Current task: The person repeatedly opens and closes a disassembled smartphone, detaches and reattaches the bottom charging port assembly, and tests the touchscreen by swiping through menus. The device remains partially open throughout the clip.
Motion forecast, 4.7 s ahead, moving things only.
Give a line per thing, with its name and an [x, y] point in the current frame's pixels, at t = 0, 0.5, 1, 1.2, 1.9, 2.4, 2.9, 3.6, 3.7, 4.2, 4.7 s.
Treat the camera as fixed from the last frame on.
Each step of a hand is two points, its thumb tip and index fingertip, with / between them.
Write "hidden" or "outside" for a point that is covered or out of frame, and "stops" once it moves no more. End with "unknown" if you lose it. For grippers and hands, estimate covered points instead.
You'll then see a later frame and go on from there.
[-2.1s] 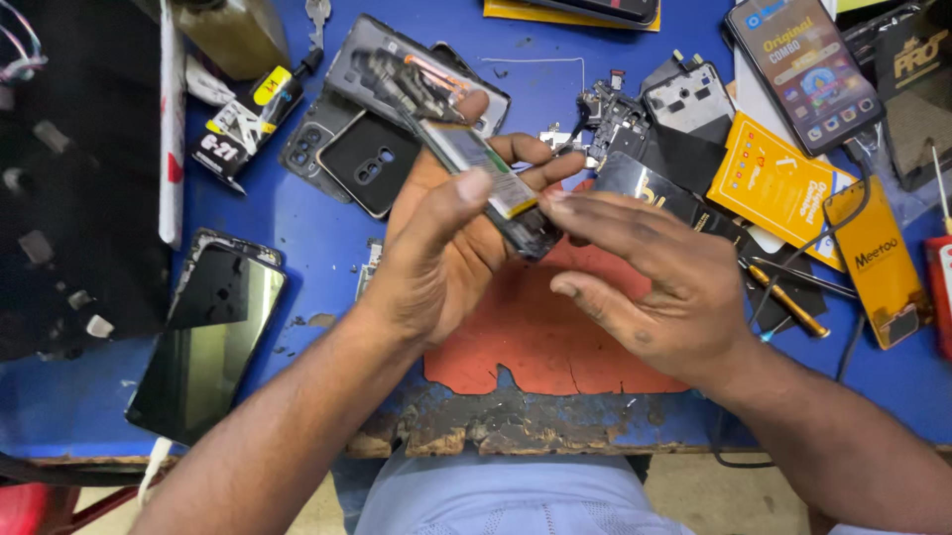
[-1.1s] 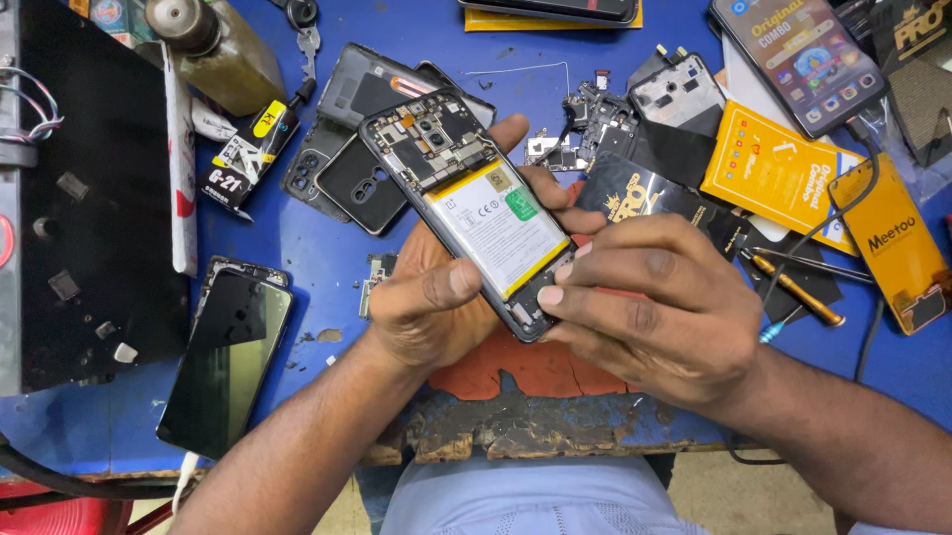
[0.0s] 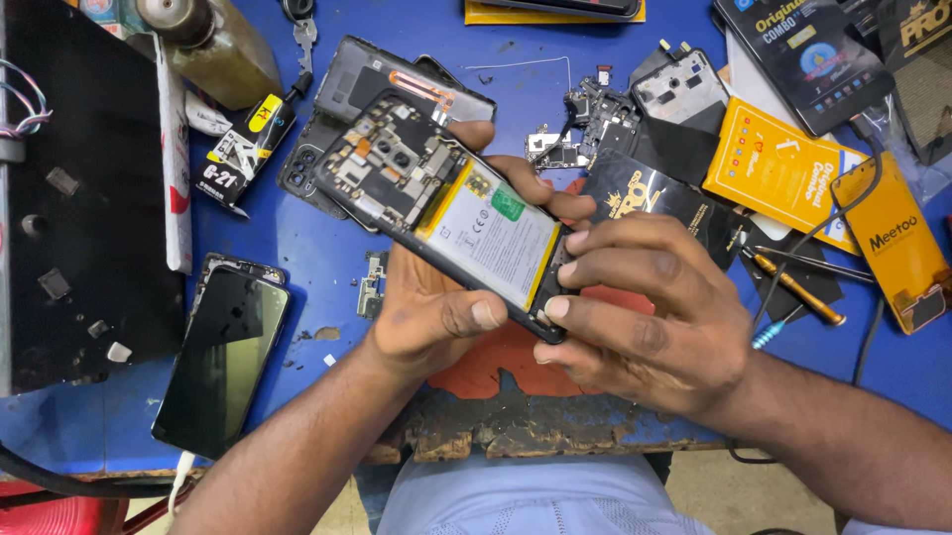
opened smartphone with exposed battery: [458, 215] [445, 223] [448, 230] [448, 231] [456, 229] [464, 225] [483, 187] [516, 151] [516, 152] [510, 160] [510, 166]
small black charging port assembly: [559, 290] [561, 277] [570, 268] [570, 268] [568, 265] [572, 263] hidden hidden hidden hidden hidden
left hand: [493, 307]/[484, 123] [517, 325]/[459, 124] [531, 331]/[456, 151] [530, 333]/[454, 157] [535, 328]/[457, 161] [549, 326]/[469, 156] [563, 278]/[467, 126] [519, 249]/[480, 134] [515, 260]/[475, 125] [503, 273]/[479, 141] [492, 235]/[473, 130]
right hand: [540, 358]/[563, 309] [539, 354]/[575, 283] [542, 342]/[582, 248] [545, 344]/[582, 237] [544, 332]/[573, 235] [548, 326]/[575, 234] [574, 279]/[580, 238] [632, 231]/[540, 225] [636, 233]/[539, 220] [629, 235]/[533, 222] [626, 237]/[524, 221]

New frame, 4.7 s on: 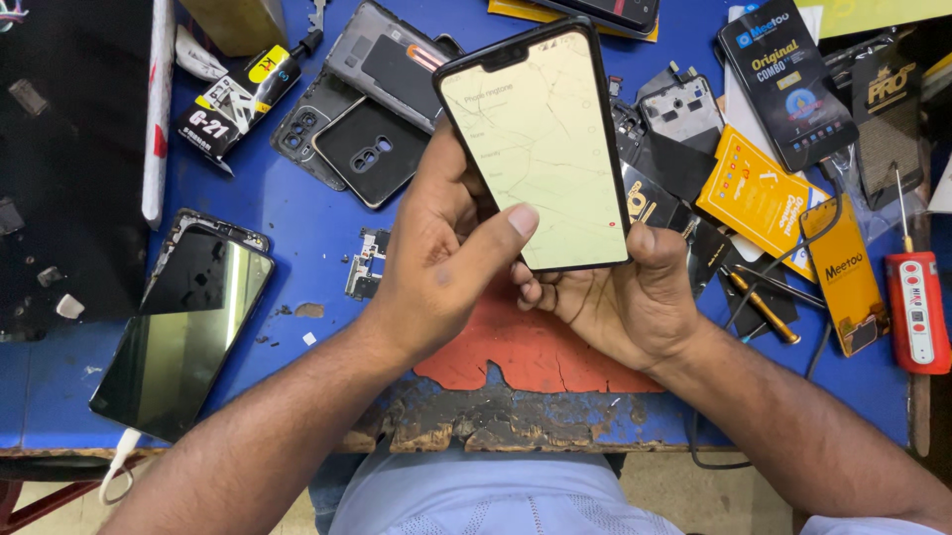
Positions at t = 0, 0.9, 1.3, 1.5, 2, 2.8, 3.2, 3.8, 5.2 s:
opened smartphone with exposed battery: [538, 149] [490, 176] [492, 175] [498, 179] [493, 183] [492, 189] [494, 187] [514, 165] [519, 170]
small black charging port assembly: hidden [593, 227] [587, 243] [594, 249] [589, 252] hidden hidden [531, 270] [518, 277]
left hand: [524, 210]/[507, 109] [553, 260]/[497, 91] [521, 248]/[504, 83] [529, 256]/[518, 99] [533, 263]/[521, 120] [541, 277]/[528, 124] [546, 273]/[530, 123] [437, 165]/[554, 141] [469, 179]/[560, 177]
right hand: [643, 225]/[534, 208] [565, 291]/[601, 201] [564, 309]/[619, 215] [562, 328]/[608, 255] [549, 321]/[588, 254] [554, 309]/[579, 261] [554, 307]/[578, 261] [597, 263]/[613, 248] [547, 302]/[565, 252]

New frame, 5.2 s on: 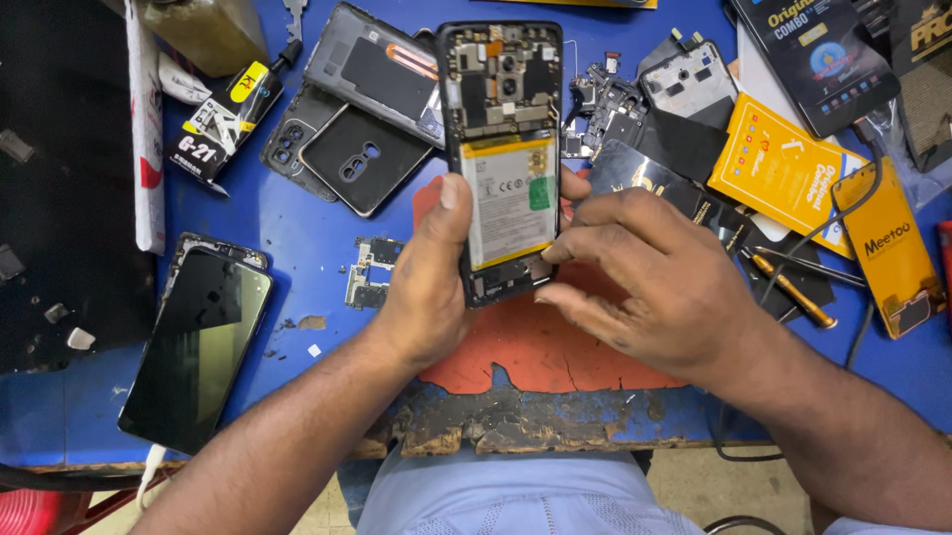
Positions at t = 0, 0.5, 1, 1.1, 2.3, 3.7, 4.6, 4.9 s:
opened smartphone with exposed battery: [503, 163] [518, 171] [486, 153] [483, 151] [471, 139] [501, 160] [507, 159] [511, 163]
small black charging port assembly: [510, 276] [530, 300] [552, 328] [553, 327] [585, 269] [513, 272] stops
left hand: [441, 181]/[554, 166] [461, 192]/[560, 176] [419, 155]/[540, 145] [415, 151]/[541, 142] [413, 146]/[541, 136] [425, 149]/[541, 146] [429, 157]/[546, 151] [483, 178]/[551, 164]
right hand: [547, 300]/[562, 248] [556, 304]/[576, 271] [575, 309]/[611, 296] [574, 300]/[610, 298] [615, 277]/[641, 271] [558, 297]/[554, 270] [556, 285]/[539, 266] [557, 287]/[535, 267]

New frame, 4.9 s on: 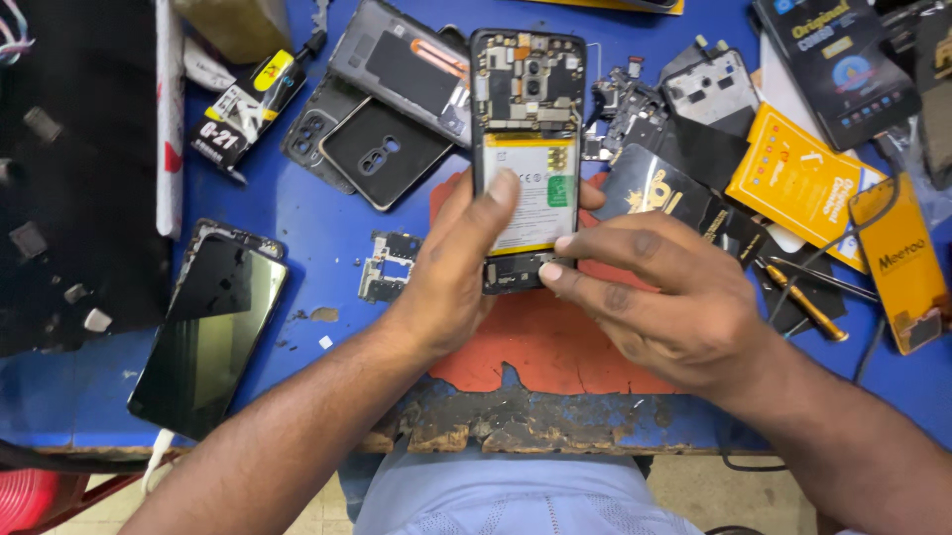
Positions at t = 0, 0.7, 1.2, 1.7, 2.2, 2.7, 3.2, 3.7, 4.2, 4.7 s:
opened smartphone with exposed battery: [528, 160] [527, 138] [514, 128] [509, 139] [513, 139] [513, 141] [487, 127] [490, 145] [568, 110] [546, 129]
small black charging port assembly: [524, 272] [546, 247] [555, 237] [552, 244] [555, 245] [555, 247] [549, 214] [564, 232] hidden hidden
left hand: [501, 174]/[566, 164] [535, 271]/[564, 154] [541, 256]/[568, 151] [548, 258]/[566, 162] [549, 262]/[568, 174] [555, 266]/[571, 172] [553, 227]/[573, 149] [535, 198]/[562, 141] [545, 231]/[525, 128] [533, 232]/[522, 136]
right hand: [569, 287]/[549, 265] [599, 279]/[570, 244] [618, 234]/[606, 210] [592, 243]/[579, 164] [592, 245]/[581, 174] [594, 242]/[589, 177] [566, 261]/[576, 215] [540, 269]/[590, 214] [682, 205]/[588, 192] [665, 224]/[563, 191]

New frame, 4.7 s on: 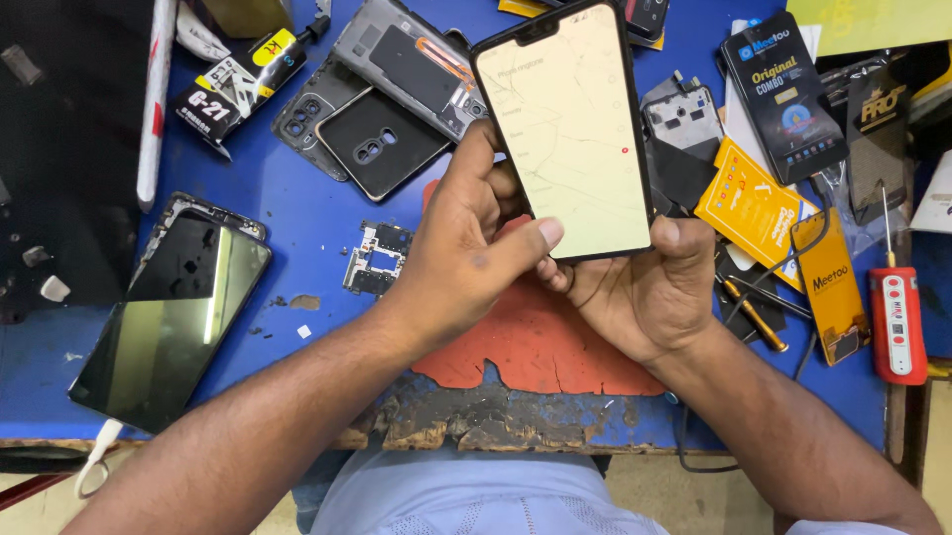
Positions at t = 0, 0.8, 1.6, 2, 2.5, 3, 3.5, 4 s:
opened smartphone with exposed battery: [568, 131] [522, 180] [515, 191] [517, 194] [518, 196] [547, 136] stops
small black charging port assembly: hidden [608, 244] [624, 237] [626, 240] [627, 242] hidden hidden hidden
left hand: [552, 223]/[545, 135] [589, 254]/[534, 98] [601, 274]/[556, 121] [600, 275]/[556, 128] [596, 280]/[553, 133] [551, 215]/[535, 144] [540, 210]/[533, 151] [552, 229]/[541, 146]
right hand: [669, 222]/[572, 191] [604, 276]/[618, 241] [605, 309]/[634, 212] [605, 303]/[636, 213] [607, 305]/[635, 220] [681, 197]/[590, 227] [677, 199]/[580, 221] [681, 206]/[584, 207]

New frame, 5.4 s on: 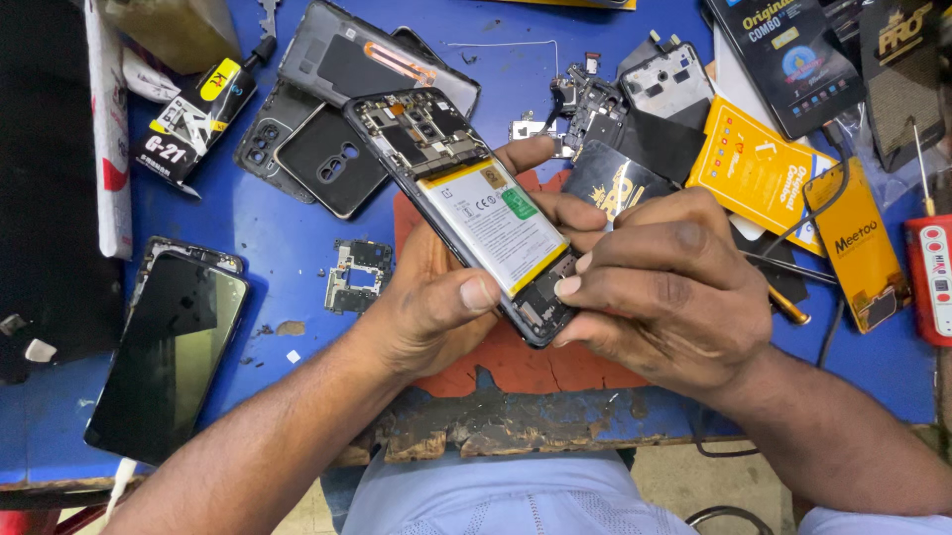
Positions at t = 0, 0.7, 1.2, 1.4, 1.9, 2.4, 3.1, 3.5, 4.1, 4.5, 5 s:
opened smartphone with exposed battery: [469, 213] [469, 212] [464, 211] [466, 207] [470, 191] [513, 200] [536, 200] [470, 188] [443, 163] [437, 159] [437, 156]
small black charging port assembly: [549, 302] [550, 303] [546, 301] [547, 298] [550, 286] [552, 316] [574, 320] [586, 323] [579, 301] [569, 295] [582, 282]
left hand: [489, 282]/[542, 139] [495, 294]/[541, 143] [493, 294]/[540, 142] [497, 292]/[539, 137] [507, 284]/[518, 111] [523, 300]/[539, 135] [526, 315]/[553, 156] [467, 295]/[519, 116] [424, 255]/[490, 99] [421, 251]/[482, 91] [425, 246]/[484, 89]
right hand: [552, 343]/[574, 287] [555, 340]/[580, 278] [552, 343]/[573, 276] [555, 340]/[576, 273] [550, 316]/[570, 253] [563, 337]/[575, 270] [569, 316]/[580, 266] [591, 313]/[630, 304] [586, 286]/[630, 286] [580, 297]/[618, 286] [574, 320]/[657, 269]

